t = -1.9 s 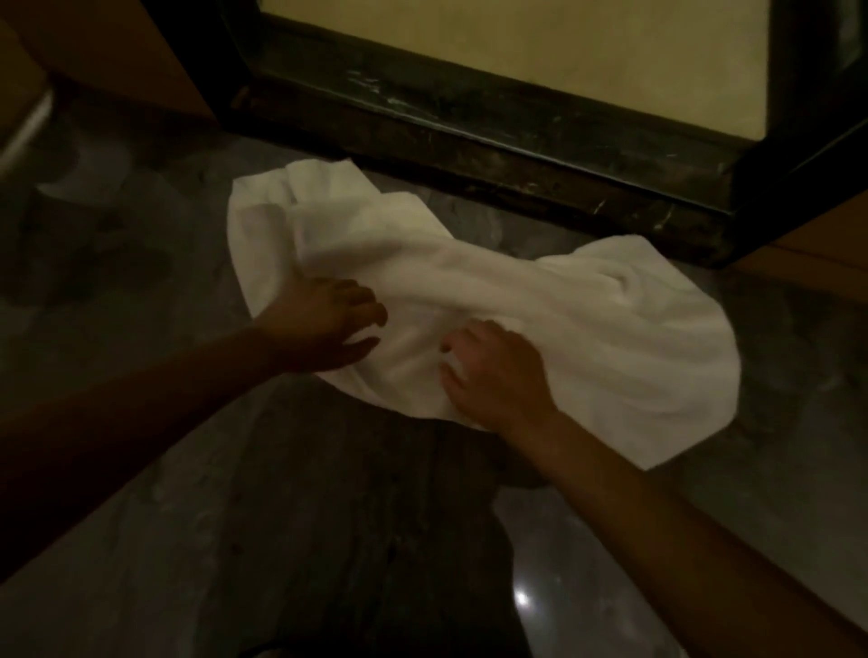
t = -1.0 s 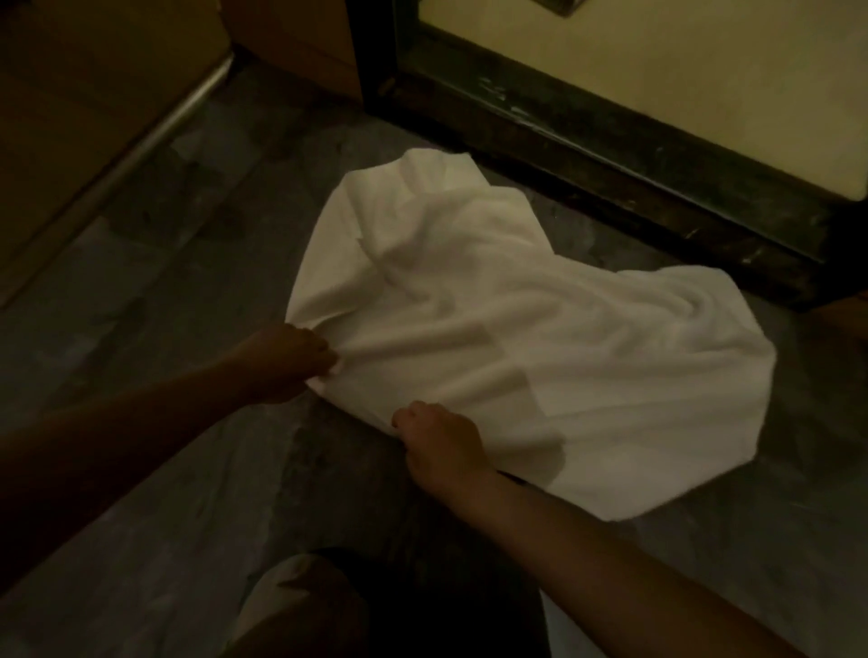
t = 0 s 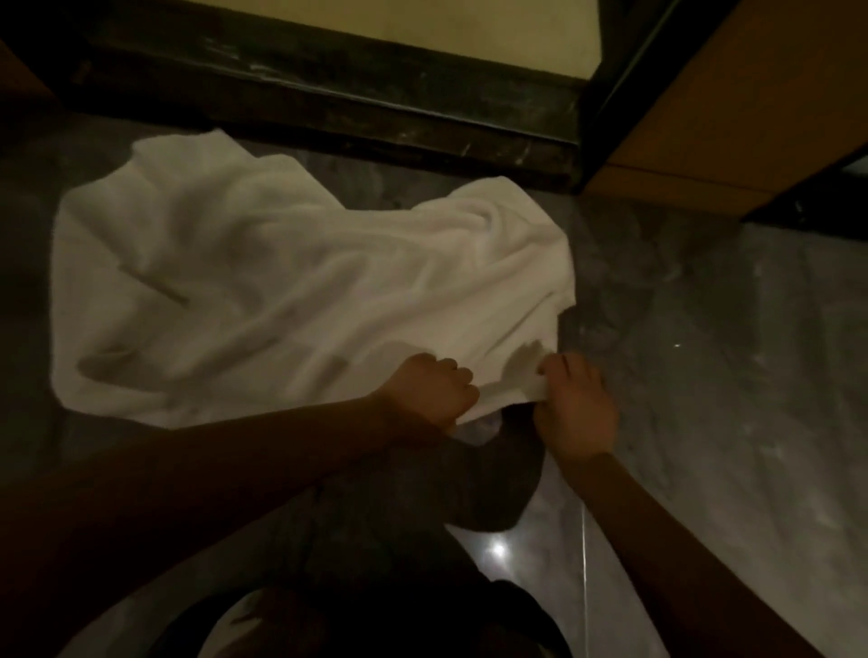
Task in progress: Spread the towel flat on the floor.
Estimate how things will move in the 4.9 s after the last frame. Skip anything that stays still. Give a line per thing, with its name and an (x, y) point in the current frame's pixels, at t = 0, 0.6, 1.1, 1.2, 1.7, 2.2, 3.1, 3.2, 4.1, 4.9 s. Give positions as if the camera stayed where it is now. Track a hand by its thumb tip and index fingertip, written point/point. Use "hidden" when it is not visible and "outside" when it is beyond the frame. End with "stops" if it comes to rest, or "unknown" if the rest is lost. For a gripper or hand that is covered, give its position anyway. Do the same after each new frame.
white towel: (312, 292) (342, 321) (343, 343) (343, 343) (344, 333) (349, 319) (358, 317) (358, 316) (347, 323) (345, 331)
left hand: (458, 413)/(458, 393) (521, 502)/(516, 490) (500, 292)/(487, 293) (472, 238)/(464, 239) (407, 253)/(408, 244) (419, 219)/(415, 203) (486, 277)/(479, 209) (487, 279)/(480, 213) (458, 440)/(463, 369) (459, 522)/(465, 471)
right hand: (547, 412)/(546, 381) (607, 499)/(590, 495) (597, 381)/(582, 387) (584, 316)/(561, 314) (493, 219)/(485, 202) (565, 205)/(566, 192) (529, 259)/(563, 223) (532, 265)/(564, 228) (518, 426)/(541, 381) (530, 537)/(521, 474)

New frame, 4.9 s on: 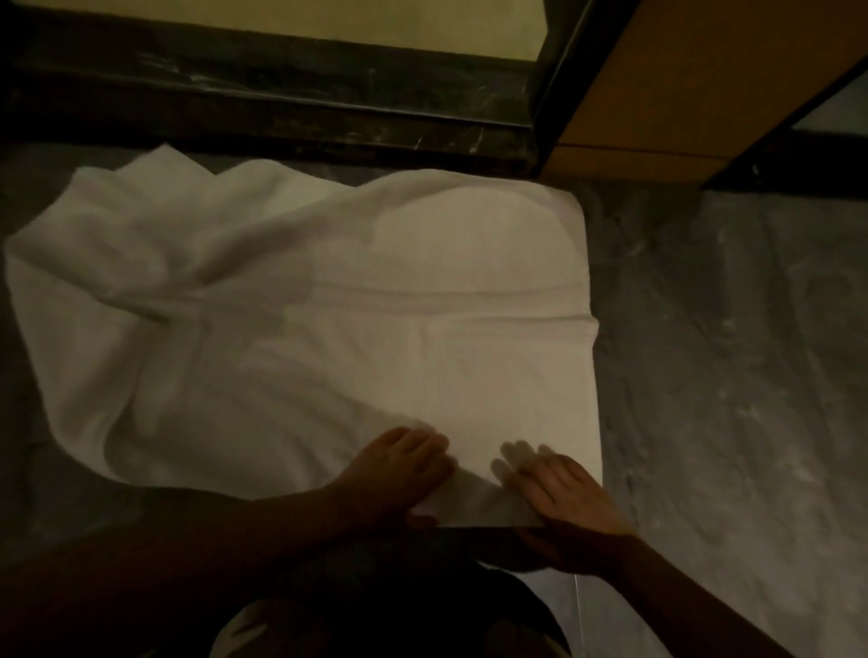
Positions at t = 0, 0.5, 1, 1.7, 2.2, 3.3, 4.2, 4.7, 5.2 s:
white towel: (309, 336) (323, 327) (336, 330) (365, 345) (310, 325) (258, 335) (322, 360) (299, 346) (273, 339)
right hand: (515, 523)/(501, 461) (550, 517)/(523, 478) (569, 561)/(551, 523) (242, 382)/(266, 360) (124, 395)/(120, 374) (21, 509)/(36, 478) (161, 305)/(147, 297) (200, 267)/(220, 220) (190, 242)/(207, 199)

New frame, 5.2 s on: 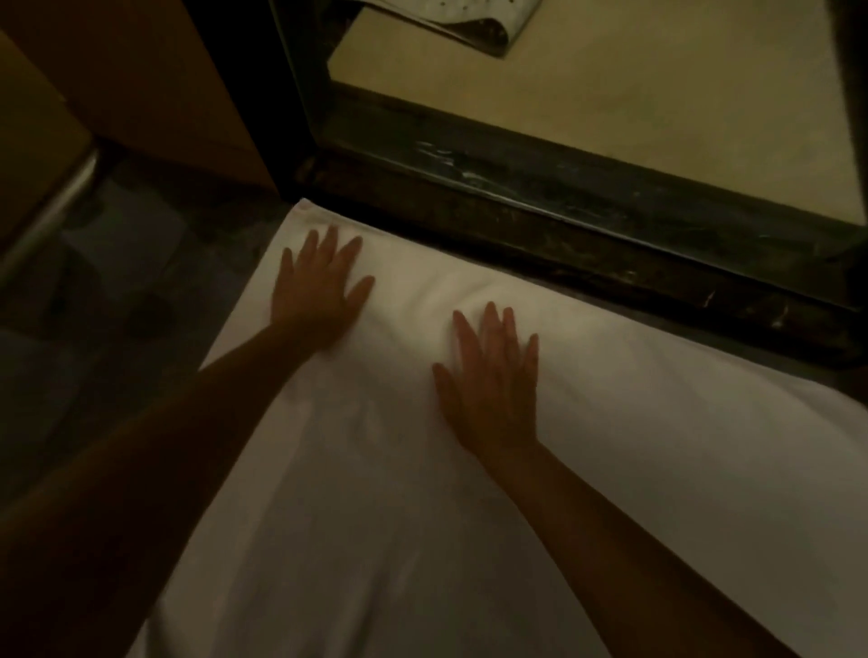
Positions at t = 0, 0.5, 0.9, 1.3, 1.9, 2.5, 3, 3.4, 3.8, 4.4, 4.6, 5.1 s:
white towel: (488, 495) (488, 490) (497, 494) (501, 484) (521, 498) (502, 502) (519, 516) (519, 516) (545, 533) (537, 525) (533, 525) (517, 542)
left hand: (369, 273)/(356, 233) (343, 265)/(334, 225) (377, 269)/(363, 225) (704, 415)/(708, 364) (708, 410)/(718, 358) (710, 386)/(712, 341) (739, 603)/(710, 537) outside outside outside outside outside
right hand: (438, 363)/(461, 312) (421, 354)/(450, 300) (642, 398)/(651, 355) (748, 435)/(777, 397) (828, 410)/(863, 383) (798, 414)/(828, 374) (761, 578)/(819, 511) outside outside outside outside outside

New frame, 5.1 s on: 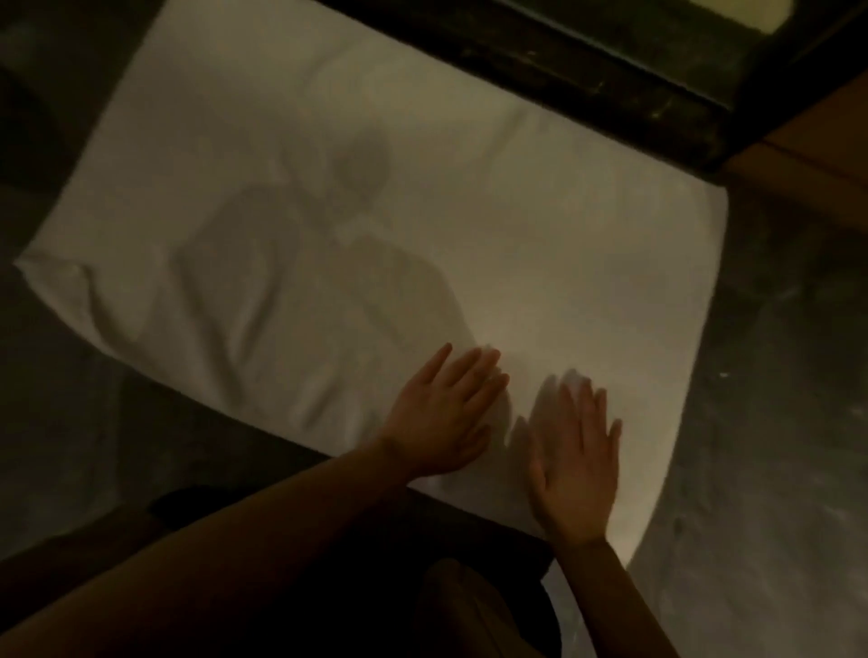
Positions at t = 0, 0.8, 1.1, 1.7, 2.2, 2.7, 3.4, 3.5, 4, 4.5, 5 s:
white towel: (393, 271) (356, 227) (346, 229) (373, 224) (373, 224) (366, 221) (392, 253) (392, 253) (407, 270) stops
left hand: (485, 422)/(493, 371) (136, 297)/(109, 257) (47, 306)/(5, 271) (135, 189)/(110, 140) (276, 45)/outside (253, 4)/outside (465, 108)/(471, 68) (508, 141)/(515, 96) (528, 152)/(534, 103) (437, 98)/(443, 61) (140, 230)/(117, 186)
right hand: (537, 429)/(568, 382) (163, 312)/(142, 253) (104, 347)/(99, 281) (140, 328)/(119, 312) (290, 68)/(309, 19) (265, 71)/(282, 9) (562, 165)/(597, 139) (588, 185)/(623, 153) (664, 196)/(704, 174) (607, 169)/(628, 141) (138, 257)/(144, 207)

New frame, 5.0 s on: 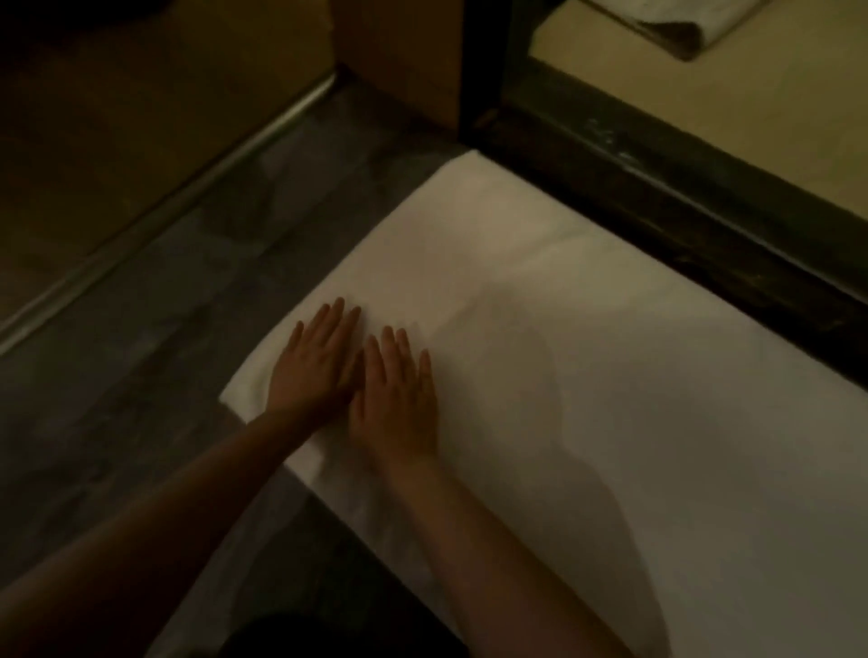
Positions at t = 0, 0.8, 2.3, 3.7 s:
white towel: (563, 427) (560, 416) (581, 434) (581, 434)
left hand: (360, 349)/(351, 306) (292, 367)/(286, 329) outside (812, 430)/(838, 383)
right hand: (356, 378)/(371, 332) (281, 442)/(292, 385) outside outside

